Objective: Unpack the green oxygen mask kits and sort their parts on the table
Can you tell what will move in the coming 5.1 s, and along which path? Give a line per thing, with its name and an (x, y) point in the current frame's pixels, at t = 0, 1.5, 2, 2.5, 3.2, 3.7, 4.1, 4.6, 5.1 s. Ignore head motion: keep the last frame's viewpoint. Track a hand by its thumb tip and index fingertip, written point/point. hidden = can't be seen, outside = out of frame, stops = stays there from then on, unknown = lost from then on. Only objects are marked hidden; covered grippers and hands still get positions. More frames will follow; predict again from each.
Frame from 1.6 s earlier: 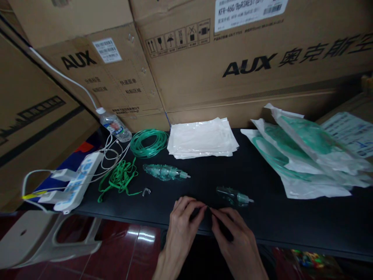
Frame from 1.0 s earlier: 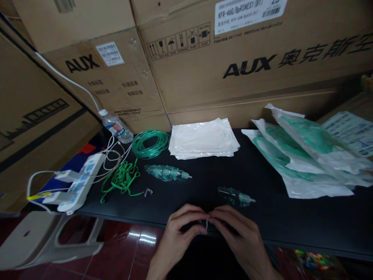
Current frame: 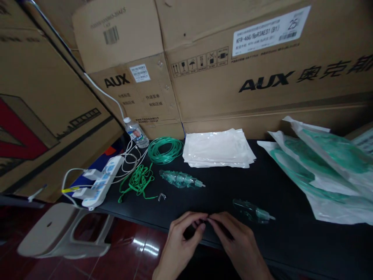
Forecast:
small metal nose clip: (204, 221) (160, 204) (160, 202) (160, 202) hidden hidden hidden hidden hidden
clear green oxygen mask: (252, 212) (252, 212) (249, 211) (213, 200) (194, 184) (192, 184) (190, 183) (191, 180) (199, 180)
left hand: (203, 224)/(208, 217) (151, 199)/(155, 196) (232, 210)/(233, 209) (208, 193)/(210, 195) (181, 181)/(188, 175) (182, 184)/(188, 174) (183, 184)/(187, 174) (187, 182)/(189, 170) (195, 187)/(196, 174)
right hand: (212, 222)/(208, 222) (171, 209)/(168, 210) (272, 219)/(270, 210) (226, 203)/(220, 202) (204, 185)/(203, 187) (198, 180)/(203, 184) (196, 182)/(203, 183) (206, 177)/(208, 177) (368, 197)/outside

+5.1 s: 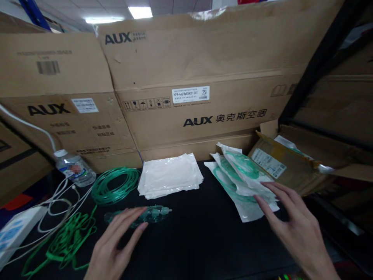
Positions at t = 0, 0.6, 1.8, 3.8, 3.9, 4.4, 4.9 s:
white and clear kit pouch: (245, 167) (244, 168) (216, 202) (180, 173) (170, 175) stops
coiled green tubing: hidden (245, 165) (213, 198) hidden (192, 244) (194, 242) (194, 238)
clear green oxygen mask: hidden hidden (228, 200) hidden (208, 249) (209, 250) (209, 246)
left hand: (146, 228)/(148, 211) (235, 158)/(240, 167) (200, 259)/(208, 254) unknown
right hand: (254, 200)/(256, 185) (252, 187)/(240, 177) (224, 203)/(226, 194) (188, 177)/(191, 185) (185, 182)/(185, 188) (166, 181)/(164, 169) (166, 178)/(164, 168)

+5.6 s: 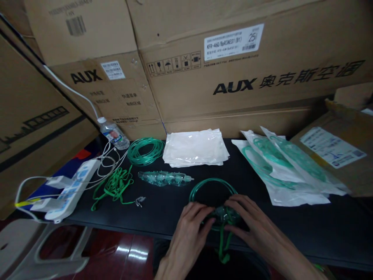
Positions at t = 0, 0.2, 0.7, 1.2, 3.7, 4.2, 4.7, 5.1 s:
coiled green tubing: (214, 202) (214, 200) (216, 198) (224, 198) (221, 221) (128, 128) (146, 149) (146, 150)
clear green oxygen mask: (225, 215) (226, 214) (233, 214) (250, 230) hidden hidden (265, 217) (230, 207)
green elastic strap: (224, 244) (226, 243) (228, 243) (231, 247) hidden hidden (243, 215) (218, 203)
left hand: (211, 220)/(216, 210) (211, 216)/(216, 211) (218, 211)/(224, 205) (227, 219)/(229, 213) (213, 250)/(199, 258) (128, 133)/(127, 141) (147, 151)/(144, 145) (219, 218)/(222, 214)
right hand: (228, 225)/(221, 205) (230, 224)/(220, 203) (225, 210)/(226, 210) (234, 207)/(242, 232) unknown

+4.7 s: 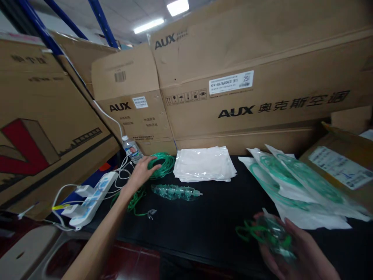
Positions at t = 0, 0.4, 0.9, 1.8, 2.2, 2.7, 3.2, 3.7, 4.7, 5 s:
clear green oxygen mask: (275, 236) (239, 223) (230, 227) (235, 232) (237, 234) (245, 221) (243, 220) (243, 223) (238, 229) (240, 234)
green elastic strap: (252, 231) (225, 215) (222, 216) (231, 224) (233, 225) (228, 224) (220, 216) (215, 218) (211, 222) (205, 223)
small metal nose clip: hidden hidden hidden hidden hidden hidden hidden (253, 235) (249, 242) (251, 248)
left hand: (161, 165)/(159, 160) (228, 232)/(230, 228) (223, 221)/(231, 229) (231, 233)/(233, 244) (232, 232)/(236, 244) (239, 265)/(241, 275) (225, 222)/(219, 217) (234, 230)/(237, 241) (225, 244)/(230, 256) (228, 240)/(232, 246)
right hand: (281, 215)/(258, 219) (244, 211)/(234, 206) (233, 240)/(236, 212) (244, 241)/(237, 232) (246, 247)/(233, 235) (257, 226)/(252, 226) (258, 235)/(255, 232) (247, 236)/(251, 224) (235, 238)/(243, 225) (237, 241)/(241, 231)

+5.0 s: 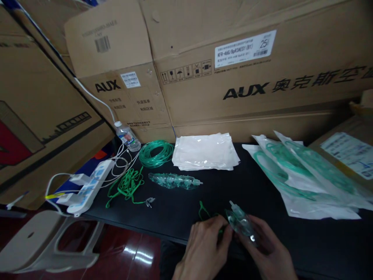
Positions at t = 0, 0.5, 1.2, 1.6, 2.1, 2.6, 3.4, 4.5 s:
green elastic strap: (205, 212) (211, 215) (212, 221) (218, 224) (189, 216) (129, 179) (135, 179) (135, 179)
small metal nose clip: (252, 237) (251, 231) (256, 230) (261, 233) hidden hidden hidden (224, 217)
left hand: (228, 228)/(232, 234) (229, 236)/(237, 241) (232, 234)/(237, 241) (237, 243)/(242, 259) (187, 222)/(190, 232) (132, 182)/(133, 180) (238, 222)/(243, 231) (220, 215)/(225, 219)
right hand: (238, 230)/(242, 220) (240, 227)/(245, 220) (240, 231)/(239, 221) (244, 226)/(251, 220) unknown

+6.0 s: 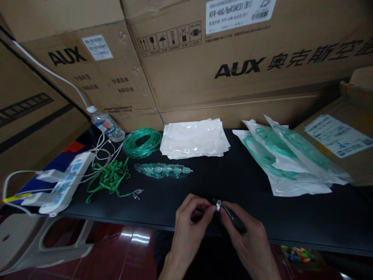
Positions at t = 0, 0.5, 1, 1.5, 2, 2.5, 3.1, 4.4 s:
clear green oxygen mask: (228, 215) (227, 216) (226, 217) (221, 215) (226, 223) (232, 221) (229, 223) hidden
small metal nose clip: (219, 205) (219, 203) (219, 203) (216, 202) (219, 204) (215, 209) (211, 213) (161, 209)
left hand: (213, 206)/(212, 207) (221, 205)/(218, 211) (219, 203)/(220, 210) (218, 205)/(219, 213) (218, 209)/(220, 199) (219, 219)/(218, 204) (212, 222)/(215, 209) (164, 213)/(166, 200)
right hand: (222, 211)/(216, 205) (224, 212)/(217, 202) (224, 214)/(216, 206) (225, 213)/(215, 200) (223, 208)/(217, 209) (220, 225)/(217, 206) (219, 224)/(216, 219) unknown

